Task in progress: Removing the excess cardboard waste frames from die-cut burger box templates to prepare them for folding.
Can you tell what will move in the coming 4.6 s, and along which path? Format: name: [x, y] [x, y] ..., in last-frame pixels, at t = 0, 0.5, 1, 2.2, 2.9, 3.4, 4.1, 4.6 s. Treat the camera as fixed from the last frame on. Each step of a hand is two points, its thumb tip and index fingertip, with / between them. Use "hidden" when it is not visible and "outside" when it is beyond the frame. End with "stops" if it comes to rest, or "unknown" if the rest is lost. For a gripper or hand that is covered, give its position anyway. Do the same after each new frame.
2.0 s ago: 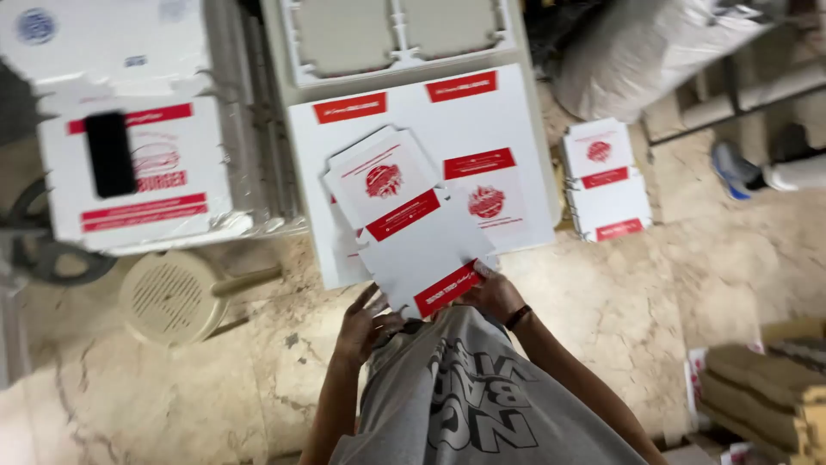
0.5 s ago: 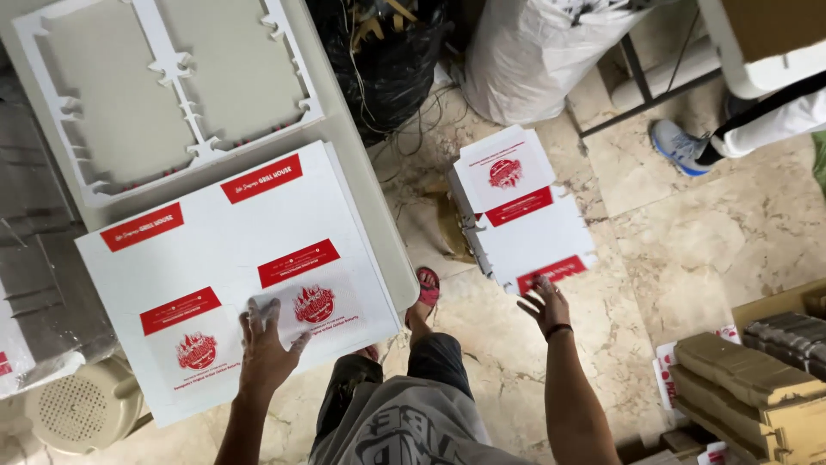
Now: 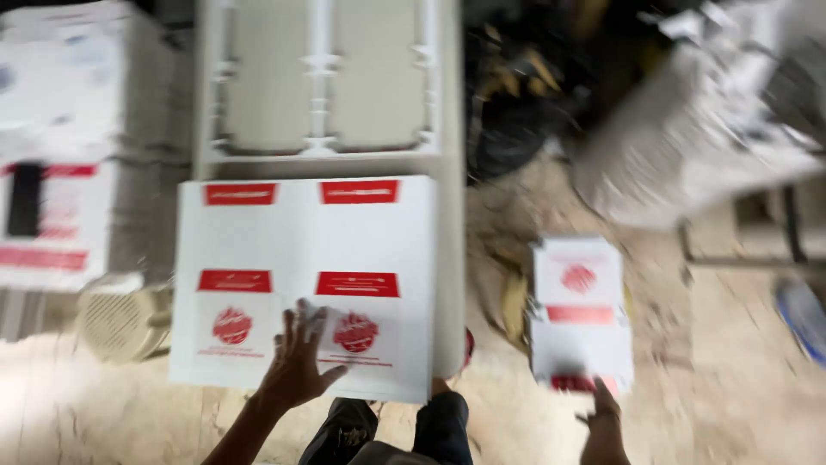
white and red die-cut Grill House sheets: [301, 280] [301, 280] [289, 281] [274, 289] [184, 385] [92, 361] [269, 318] [272, 325]
left hand: [349, 369]/[325, 308] [336, 365]/[316, 312] [178, 333]/[177, 325] [184, 344]/[192, 324] [59, 418]/[55, 385] outside [162, 403]/[147, 370] [352, 419]/[364, 353]
right hand: [596, 370]/[597, 385] [613, 352]/[629, 374] [450, 364]/[451, 371] [389, 365]/[420, 367] outside/[394, 436] [342, 355]/[355, 359] [412, 410]/[422, 402] [379, 427]/[384, 448]

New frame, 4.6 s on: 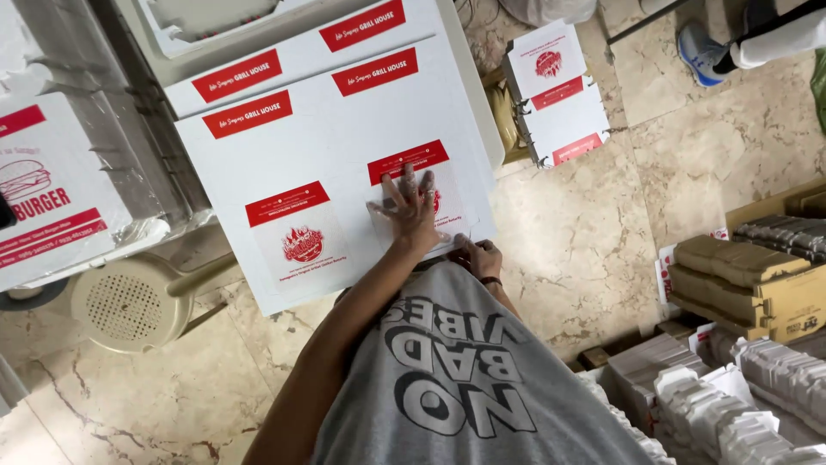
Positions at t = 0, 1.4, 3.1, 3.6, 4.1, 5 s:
white and red die-cut Grill House sheets: [346, 178] [342, 174] [345, 182] [346, 178] [347, 174] [350, 159]
left hand: [442, 234]/[430, 175] [438, 176]/[441, 114] [436, 113]/[429, 78] unknown
right hand: [463, 233]/[472, 248] [467, 199]/[475, 211] [435, 110]/[453, 124] unknown

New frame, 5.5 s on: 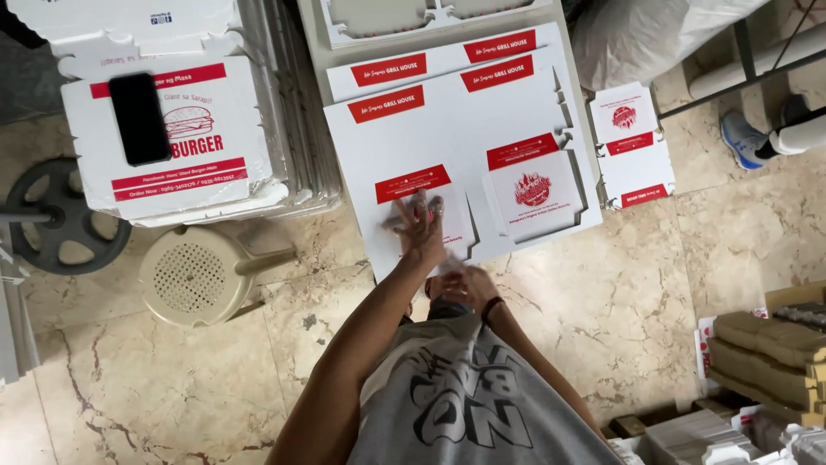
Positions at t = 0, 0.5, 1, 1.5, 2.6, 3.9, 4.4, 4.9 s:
left hand: [445, 246]/[441, 199] [445, 251]/[435, 199] [427, 254]/[432, 203] [418, 262]/[418, 207] [381, 231]/[390, 244] [382, 239]/[380, 247] [336, 191]/[353, 207] [340, 166]/[362, 181]
right hand: [453, 253]/[451, 269] [422, 267]/[423, 287] [404, 272]/[393, 284] [402, 279]/[392, 294] [395, 244]/[421, 254] [360, 201]/[388, 219] [356, 191]/[381, 213] [366, 195]/[390, 222]

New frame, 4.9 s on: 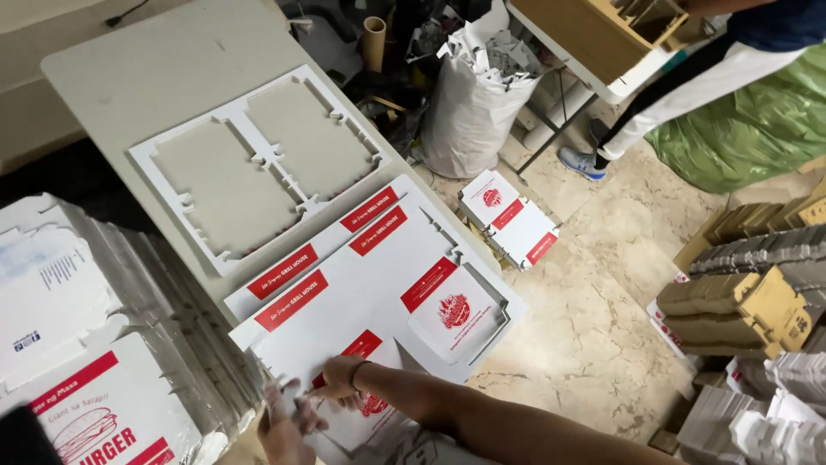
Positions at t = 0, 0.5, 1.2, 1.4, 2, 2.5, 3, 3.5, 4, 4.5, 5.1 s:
left hand: [272, 385]/[300, 384] [341, 428]/[352, 423] [359, 355]/[325, 341] [378, 335]/[335, 323] [373, 342]/[330, 314] [376, 335]/[326, 312] [378, 341]/[334, 317] [408, 333]/[404, 352] [389, 331]/[415, 339] [385, 326]/[411, 331] [406, 323]/[423, 328]
right hand: [309, 394]/[345, 408] [419, 356]/[446, 337] [408, 358]/[425, 358] [399, 347]/[404, 366] [406, 332]/[406, 348] [408, 319]/[416, 342] [405, 342]/[406, 355] [430, 330]/[437, 342] [406, 320]/[423, 324] [405, 321]/[424, 320] [398, 312]/[428, 322]

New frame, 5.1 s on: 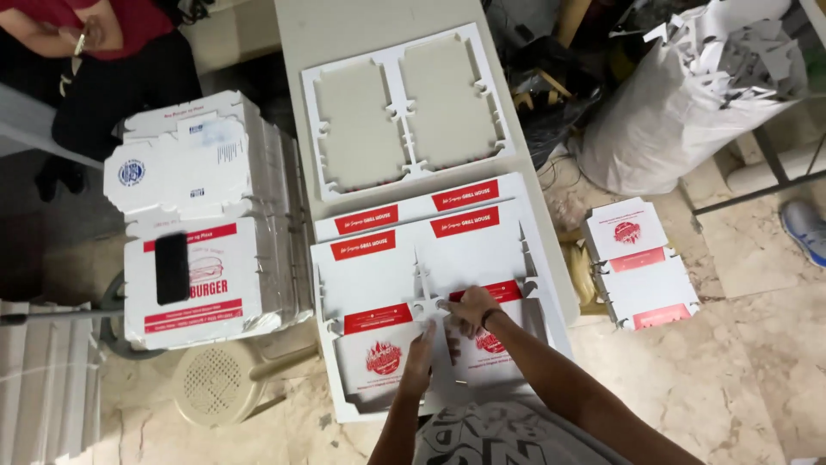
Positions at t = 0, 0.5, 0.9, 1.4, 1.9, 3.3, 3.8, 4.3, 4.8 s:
white and red die-cut Grill House sheets: [434, 306] [434, 306] [434, 305] [424, 308] [420, 308] [482, 324] [422, 313] [424, 317] [427, 295]
left hand: [432, 318]/[449, 330] [439, 341]/[443, 344] [442, 397]/[438, 394] [374, 424]/[370, 426] [407, 254]/[405, 240] [364, 333]/[380, 311] [424, 403]/[421, 383] [409, 389]/[414, 392] [483, 413]/[482, 409]
right hand: [435, 303]/[458, 328] [437, 300]/[459, 323] [441, 299]/[460, 318] [437, 302]/[463, 320] [496, 385]/[496, 410] [631, 332]/[625, 328] [405, 242]/[413, 214] [538, 401]/[539, 397] [558, 345]/[557, 332]

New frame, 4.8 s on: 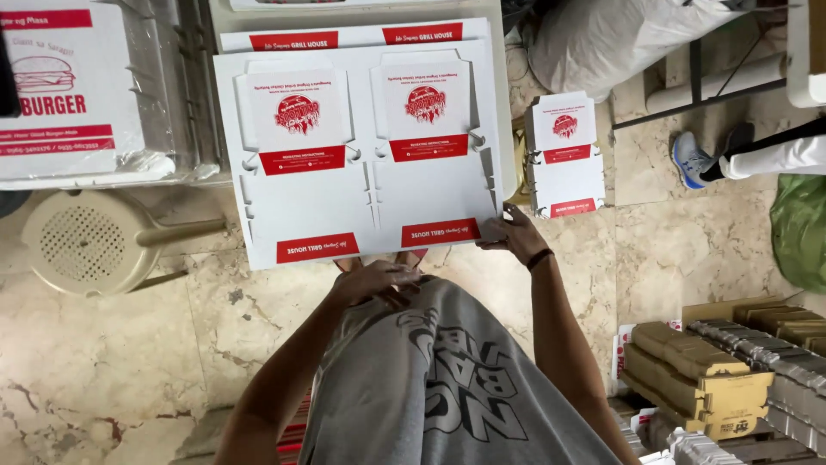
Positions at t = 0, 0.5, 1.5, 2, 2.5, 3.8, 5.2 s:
left hand: [419, 269]/[415, 269] [462, 218]/[459, 184] [462, 218]/[472, 179] [459, 215]/[472, 176] [465, 216]/[474, 176] [400, 227]/[427, 228] [395, 203]/[431, 208]
right hand: [494, 216]/[494, 206] [490, 206]/[491, 203] [480, 227]/[480, 222] [475, 226]/[483, 225] [484, 221]/[479, 238] [408, 230]/[410, 252] [373, 235]/[377, 248]

